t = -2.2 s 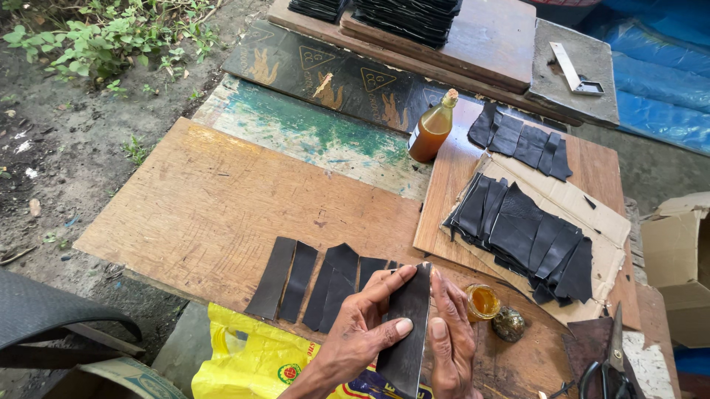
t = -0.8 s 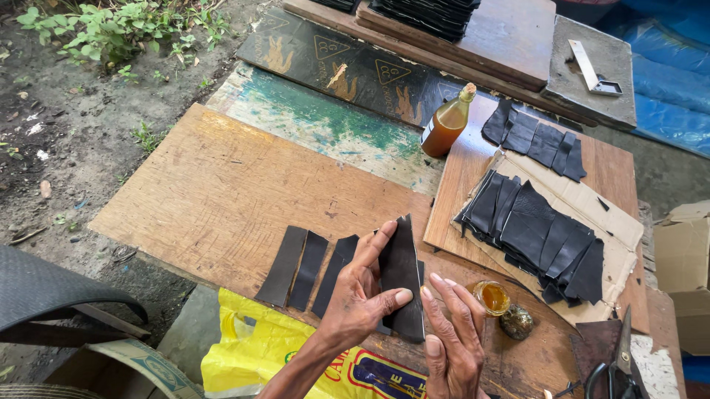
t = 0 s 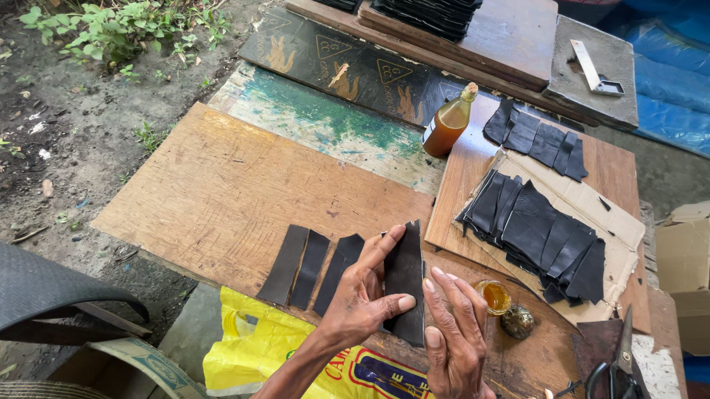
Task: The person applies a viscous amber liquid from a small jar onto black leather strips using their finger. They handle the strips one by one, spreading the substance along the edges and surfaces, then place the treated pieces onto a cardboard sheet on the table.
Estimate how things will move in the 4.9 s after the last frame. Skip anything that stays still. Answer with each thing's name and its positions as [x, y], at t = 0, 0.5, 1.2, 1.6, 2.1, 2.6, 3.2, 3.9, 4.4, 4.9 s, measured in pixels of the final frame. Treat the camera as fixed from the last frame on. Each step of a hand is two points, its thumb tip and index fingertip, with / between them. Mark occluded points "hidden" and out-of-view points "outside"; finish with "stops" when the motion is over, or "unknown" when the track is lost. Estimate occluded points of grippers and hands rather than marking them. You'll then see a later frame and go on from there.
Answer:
wide black leather piece: [405, 282] [423, 252] [434, 257] [420, 257] [425, 268] [439, 274] [477, 281] [468, 277] [455, 263] [466, 299]
left hand: [417, 305]/[403, 227] [432, 282]/[408, 201] [441, 286]/[422, 206] [424, 273]/[410, 210] [425, 282]/[420, 228] [436, 289]/[425, 234] [472, 309]/[461, 232] [469, 306]/[456, 228] [456, 287]/[439, 216] [463, 325]/[457, 251]
right hand: [435, 325]/[429, 284] [483, 336]/[459, 283] [470, 328]/[446, 285] [509, 320]/[502, 303] [513, 324]/[492, 307] [494, 322]/[491, 306] [486, 325]/[490, 287] [471, 328]/[468, 290] [463, 356]/[461, 319] [491, 334]/[480, 285]

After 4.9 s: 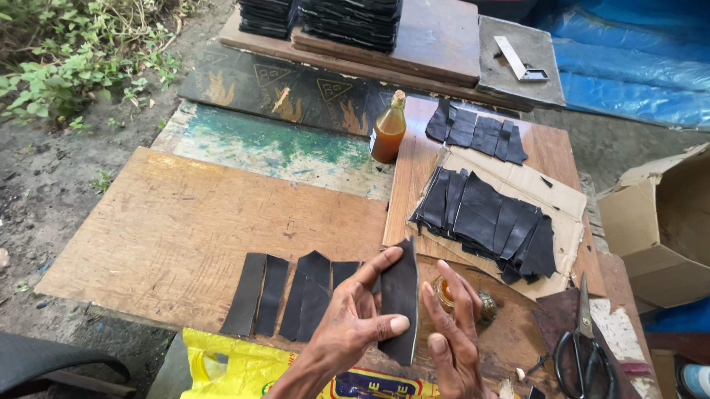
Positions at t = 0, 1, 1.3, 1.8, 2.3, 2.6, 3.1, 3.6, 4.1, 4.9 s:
wide black leather piece: [399, 299] [367, 295] [319, 261] [279, 204] [269, 211] [263, 214] stops
left hand: [407, 324]/[402, 252] [380, 319]/[367, 248] [329, 278]/[297, 226] [280, 208]/[279, 174] [315, 200]/[311, 168] [381, 208]/[386, 183] [438, 225]/[451, 190] [458, 189]/[457, 186] [466, 191]/[467, 188] [452, 205]/[451, 197]
right hand: [440, 327]/[426, 281] [401, 350]/[392, 300] [404, 346]/[394, 319] [488, 317]/[471, 299] [493, 324]/[464, 292] [489, 319]/[459, 292] [485, 327]/[457, 290] [491, 318]/[468, 306] [488, 317]/[468, 306] [489, 308]/[475, 315]

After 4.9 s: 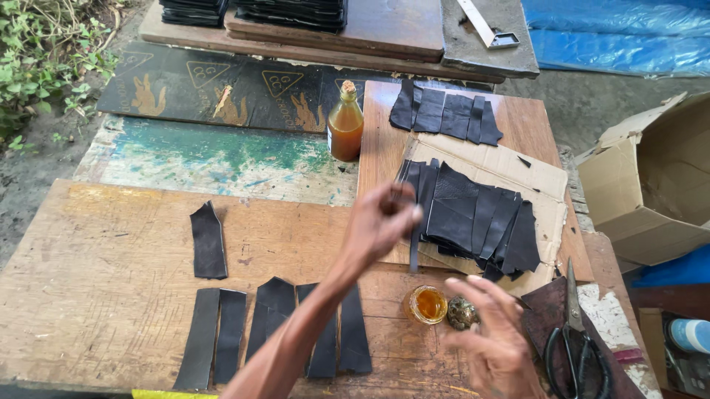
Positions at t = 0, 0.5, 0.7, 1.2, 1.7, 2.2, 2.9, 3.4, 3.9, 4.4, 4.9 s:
narrow black leather strip: [417, 222] [407, 332] [407, 335] [409, 336] [397, 309] [392, 302] [386, 298] [394, 297] [381, 281] [377, 278] [381, 285]
left hand: [412, 211]/[410, 202] [404, 332]/[409, 293] [404, 339]/[409, 297] [401, 355]/[408, 296] [397, 349]/[394, 271] [392, 345]/[387, 263] [382, 340]/[382, 260] [391, 338]/[389, 258] [382, 322]/[373, 244] [381, 318]/[368, 242] [382, 322]/[374, 247]
right hand: [460, 328]/[445, 340] [426, 325]/[431, 272] [423, 327]/[428, 274] [425, 328]/[424, 271] [417, 360]/[404, 310] [418, 367]/[404, 322] [462, 327]/[438, 320] [411, 366]/[407, 289] [422, 363]/[397, 324] [427, 356]/[404, 338] [416, 364]/[394, 345]

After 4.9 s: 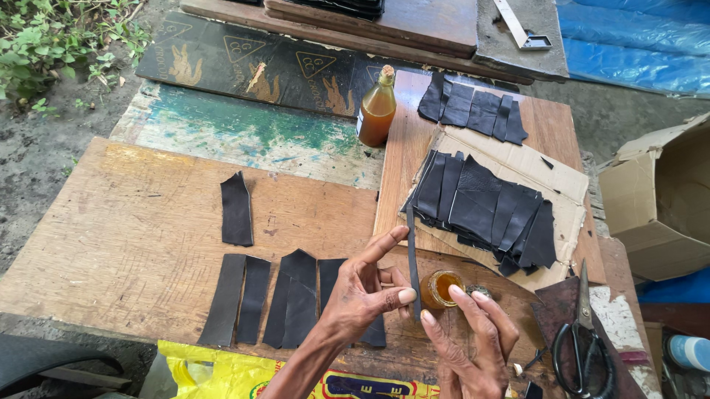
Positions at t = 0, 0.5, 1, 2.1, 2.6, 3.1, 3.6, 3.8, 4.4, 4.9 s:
narrow black leather strip: [413, 264] [432, 297] [437, 303] [433, 291] [435, 307] [437, 313] [431, 294] [429, 291] [393, 253] [394, 254]
left hand: [414, 296]/[406, 230] [425, 336]/[427, 258] [428, 338]/[434, 265] [428, 330]/[427, 255] [422, 341]/[433, 268] [426, 349]/[436, 271] [425, 335]/[427, 257] [423, 329]/[424, 253] [406, 285]/[373, 223] [406, 289]/[375, 227]
right hand: [441, 340]/[424, 320] [462, 308]/[442, 276] [469, 303]/[448, 272] [453, 330]/[437, 271] [469, 318]/[462, 252] [473, 306]/[465, 244] [457, 325]/[442, 268] [458, 332]/[441, 274] [437, 337]/[456, 289] [423, 332]/[426, 299]

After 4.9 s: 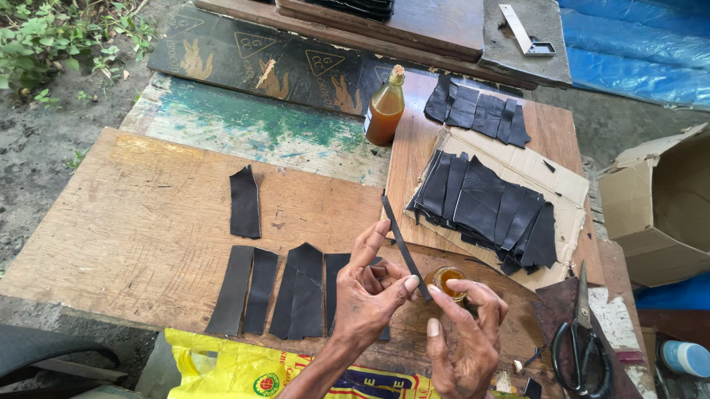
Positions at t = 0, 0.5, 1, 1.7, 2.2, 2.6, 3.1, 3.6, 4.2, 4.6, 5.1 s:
narrow black leather strip: [404, 248] [406, 253] [406, 248] [402, 247] [407, 251] [410, 252] [407, 250] [435, 287] [431, 311] [395, 312] [398, 318]
left hand: [415, 282]/[386, 222] [417, 286]/[390, 224] [415, 280]/[387, 221] [413, 278]/[383, 218] [417, 283]/[390, 224] [420, 283]/[392, 222] [418, 280]/[385, 222] [426, 317]/[406, 274] [422, 329]/[422, 295] [401, 311]/[410, 290] [400, 319]/[407, 289]
right hand: [432, 324]/[435, 292] [442, 318]/[436, 296] [462, 355]/[433, 284] [447, 347]/[436, 302] [480, 309]/[462, 303] [449, 330]/[434, 286] [434, 315]/[465, 266] [473, 298]/[505, 230] [465, 314]/[471, 229] [488, 316]/[451, 287] [484, 312]/[457, 301]

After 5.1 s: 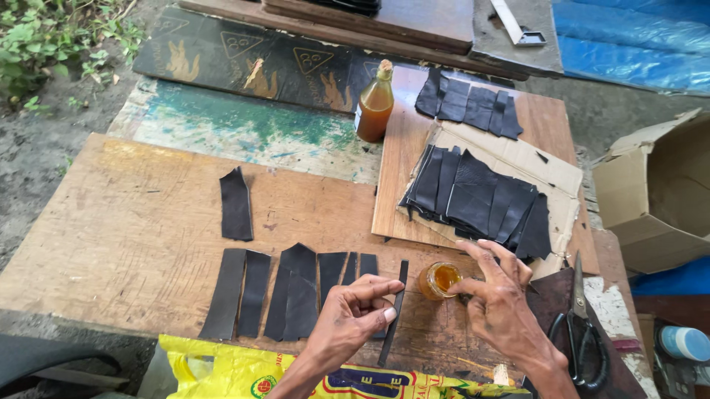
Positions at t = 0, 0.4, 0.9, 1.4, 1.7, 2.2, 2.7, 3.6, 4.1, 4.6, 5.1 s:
narrow black leather strip: [394, 314] [401, 316] [416, 317] [416, 316] [418, 316] [416, 300] [418, 287] [402, 266] [403, 268] [421, 305] [381, 256]
left hand: [395, 314]/[403, 284] [400, 320]/[407, 280] [411, 324]/[419, 278] [411, 321]/[419, 276] [413, 321]/[421, 276] [414, 316]/[414, 258] [417, 313]/[411, 246] [405, 289]/[392, 230] [403, 289]/[389, 234] [414, 330]/[414, 260] [389, 281]/[364, 223]
right hand: [480, 304]/[453, 295] [475, 300]/[444, 290] [441, 307]/[432, 270] [444, 307]/[429, 272] [443, 307]/[431, 267] [450, 320]/[436, 311] [431, 339]/[424, 281] [434, 340]/[418, 317] [438, 341]/[417, 331] [446, 307]/[427, 274] [413, 318]/[432, 263]

